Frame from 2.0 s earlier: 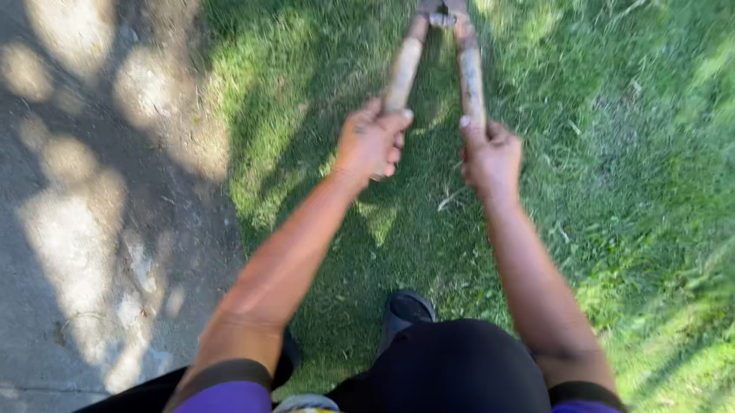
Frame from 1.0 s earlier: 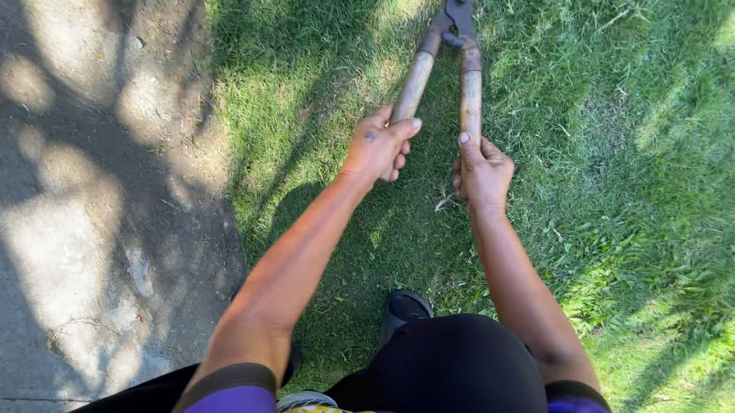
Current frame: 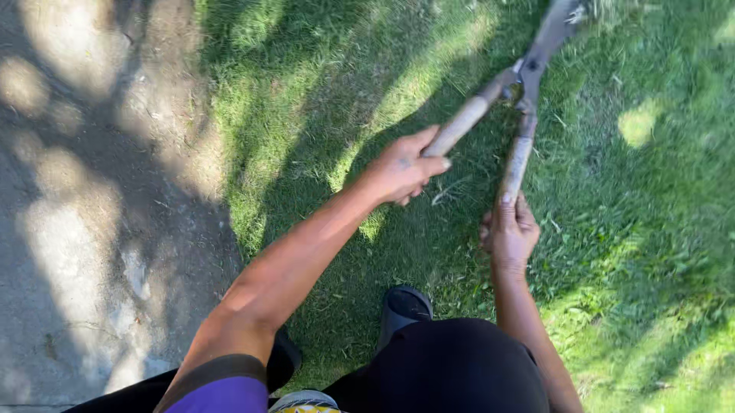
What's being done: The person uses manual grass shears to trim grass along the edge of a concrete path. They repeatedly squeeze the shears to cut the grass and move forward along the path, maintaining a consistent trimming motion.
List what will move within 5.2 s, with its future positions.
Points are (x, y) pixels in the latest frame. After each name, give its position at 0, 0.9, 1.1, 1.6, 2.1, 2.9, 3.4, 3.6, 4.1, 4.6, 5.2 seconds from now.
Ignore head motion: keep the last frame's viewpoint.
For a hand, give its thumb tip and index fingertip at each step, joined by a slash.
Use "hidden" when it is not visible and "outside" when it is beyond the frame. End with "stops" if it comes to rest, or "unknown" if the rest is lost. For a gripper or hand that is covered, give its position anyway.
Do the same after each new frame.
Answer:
wooden-handled grass shears: (523, 85) (480, 27) (462, 29) (396, 118) (378, 66) (380, 36) outside outside (432, 47) (388, 103) (362, 142)
left hand: (434, 168)/(428, 126) (438, 117)/(430, 87) (420, 134)/(410, 101) (350, 223)/(338, 191) (358, 162)/(346, 138) (366, 137)/(346, 112) (354, 81)/(334, 55) (343, 93)/(330, 62) (380, 169)/(362, 131) (363, 212)/(346, 178) (359, 231)/(341, 206)
right hand: (500, 197)/(497, 190) (481, 131)/(484, 119) (497, 133)/(501, 122) (459, 207)/(465, 189) (417, 151)/(418, 146) (406, 133)/(408, 125) (413, 86)/(414, 76) (428, 85)/(433, 76) (465, 166)/(471, 149) (435, 199)/(443, 176) (410, 219)/(417, 199)

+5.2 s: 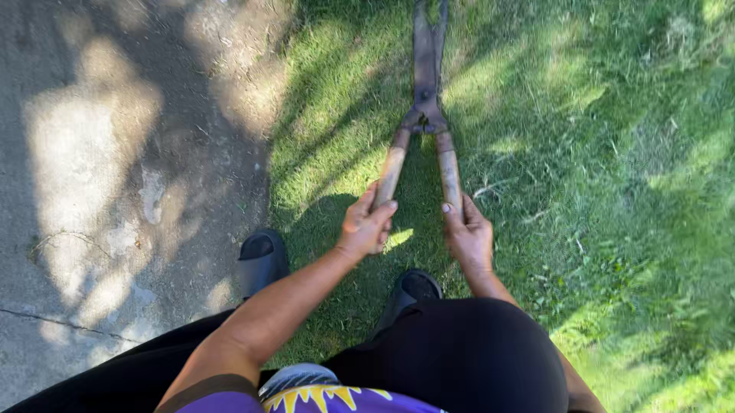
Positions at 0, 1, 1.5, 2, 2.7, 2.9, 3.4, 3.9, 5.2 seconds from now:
wooden-handled grass shears: (424, 119) (427, 84) (439, 59) (450, 19) outside (466, 7) (530, 58) (456, 108) (414, 103)
left hand: (399, 204)/(383, 177) (386, 182)/(373, 158) (409, 152)/(392, 127) (405, 106)/(389, 81) (421, 65)/(410, 42) (427, 95)/(418, 76) (459, 135)/(445, 101) (414, 198)/(397, 171) (389, 187)/(378, 167)
right hand: (449, 206)/(458, 190) (452, 185)/(462, 169) (459, 151)/(467, 137) (480, 114)/(485, 102) (490, 80)/(494, 67) (468, 112)/(476, 102) (504, 164)/(503, 158) (455, 201)/(462, 187) (432, 185)/(430, 175)

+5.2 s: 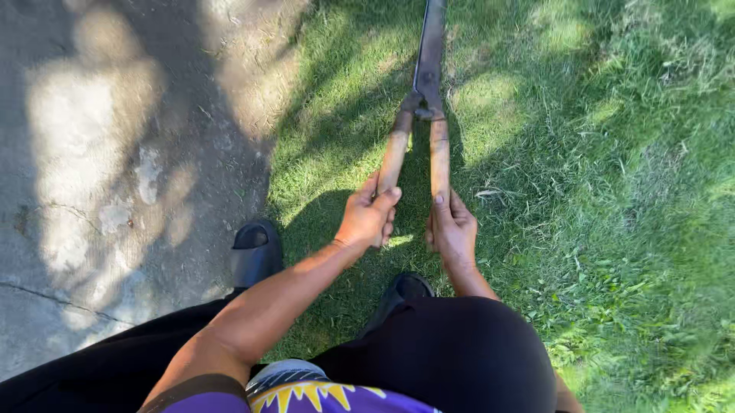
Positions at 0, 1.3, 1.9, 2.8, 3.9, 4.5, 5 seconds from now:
wooden-handled grass shears: (425, 104) (436, 39) (454, 7) outside (431, 86) (421, 76) (422, 37)
left hand: (392, 188)/(382, 166) (396, 129)/(389, 111) (397, 89)/(389, 76) (414, 73)/(407, 56) (376, 181)/(372, 149) (374, 162)/(365, 137) (378, 128)/(365, 98)
right hand: (435, 190)/(434, 179) (453, 141)/(460, 125) (473, 108)/(479, 98) (476, 98)/(484, 85) (464, 186)/(473, 170) (436, 171)/(441, 157) (445, 138)/(453, 123)

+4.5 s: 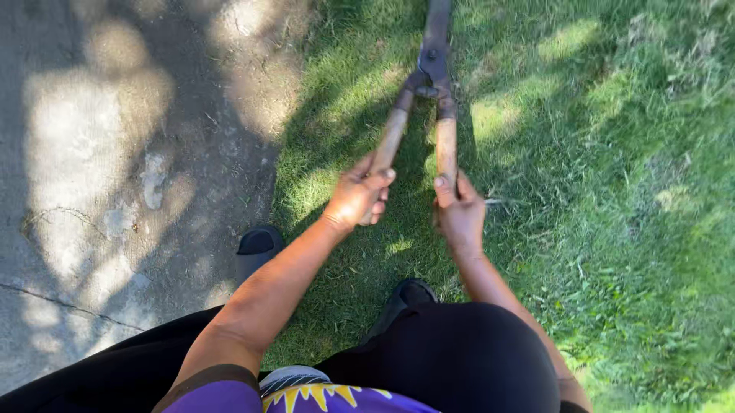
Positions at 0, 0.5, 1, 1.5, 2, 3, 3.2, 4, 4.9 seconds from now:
wooden-handled grass shears: (428, 83) (430, 43) (444, 7) outside (343, 110) (346, 122) (357, 120) (343, 109) (330, 113)
left hand: (381, 169)/(371, 142) (385, 134)/(372, 103) (390, 102)/(381, 71) (368, 70)/(373, 23) (264, 181)/(275, 166) (269, 183)/(276, 173) (291, 181)/(291, 175) (270, 168)/(277, 157) (258, 175)/(270, 161)
right hand: (442, 177)/(447, 163) (451, 144)/(459, 128) (470, 115)/(481, 102) (496, 117)/(488, 134) (346, 206)/(345, 219) (348, 218)/(342, 229) (352, 212)/(343, 223) (354, 206)/(351, 219) (354, 208)/(351, 221)

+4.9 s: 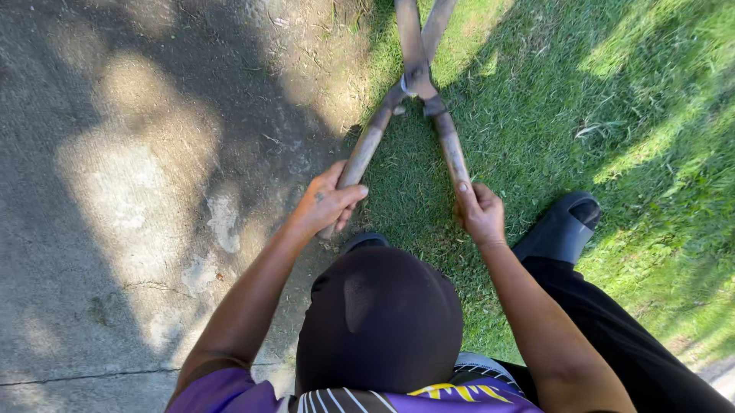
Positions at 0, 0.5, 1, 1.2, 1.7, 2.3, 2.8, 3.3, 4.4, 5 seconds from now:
wooden-handled grass shears: (415, 94) (426, 76) (437, 41) (442, 22) outside outside outside outside (434, 58) (395, 77)
left hand: (373, 184)/(369, 165) (381, 169)/(376, 147) (379, 142)/(376, 126) (405, 120)/(398, 107) (408, 112)/(392, 87) (415, 87)/(407, 77) (424, 72)/(410, 56) (425, 55)/(414, 47) (405, 153)/(390, 122) (357, 181)/(352, 155)
right hand: (457, 183)/(454, 196) (460, 170)/(453, 185) (479, 146)/(471, 157) (469, 123)/(462, 141) (472, 111)/(466, 127) (472, 98)/(465, 121) (484, 79)/(478, 99) (487, 62)/(480, 83) (435, 164)/(433, 177) (437, 172)/(440, 185)

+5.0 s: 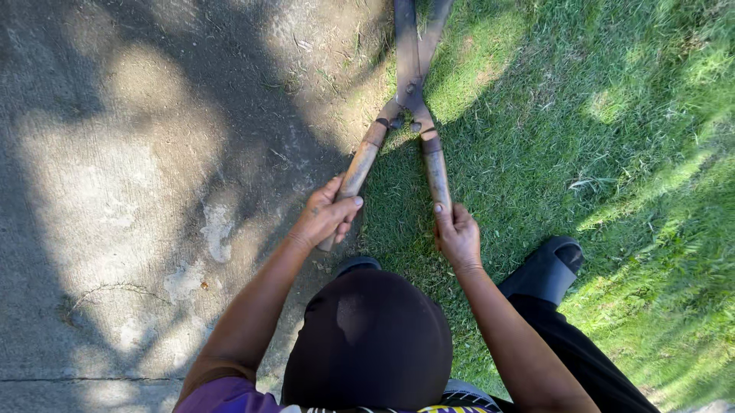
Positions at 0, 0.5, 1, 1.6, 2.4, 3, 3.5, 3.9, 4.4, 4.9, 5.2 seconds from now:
wooden-handled grass shears: (408, 111) (409, 130) (408, 122) (415, 97) (433, 81) (433, 44) (437, 38) (433, 72) (440, 81) (448, 88) (449, 73)
left hand: (360, 207)/(357, 180) (353, 223)/(349, 190) (352, 217)/(349, 186) (368, 193)/(365, 167) (398, 179)/(393, 159) (399, 144)/(393, 123) (415, 141)/(404, 113) (396, 164)/(380, 127) (400, 172)/(393, 153) (394, 175)/(389, 147) (400, 167)/(391, 138)
right hand: (437, 206)/(438, 218) (447, 221)/(446, 225) (451, 216)/(446, 222) (465, 192)/(461, 205) (444, 189)/(439, 202) (459, 151)/(454, 170) (442, 149)/(435, 172) (459, 172)/(454, 180) (461, 184)/(458, 195) (461, 185)/(458, 198) (468, 181)/(461, 195)

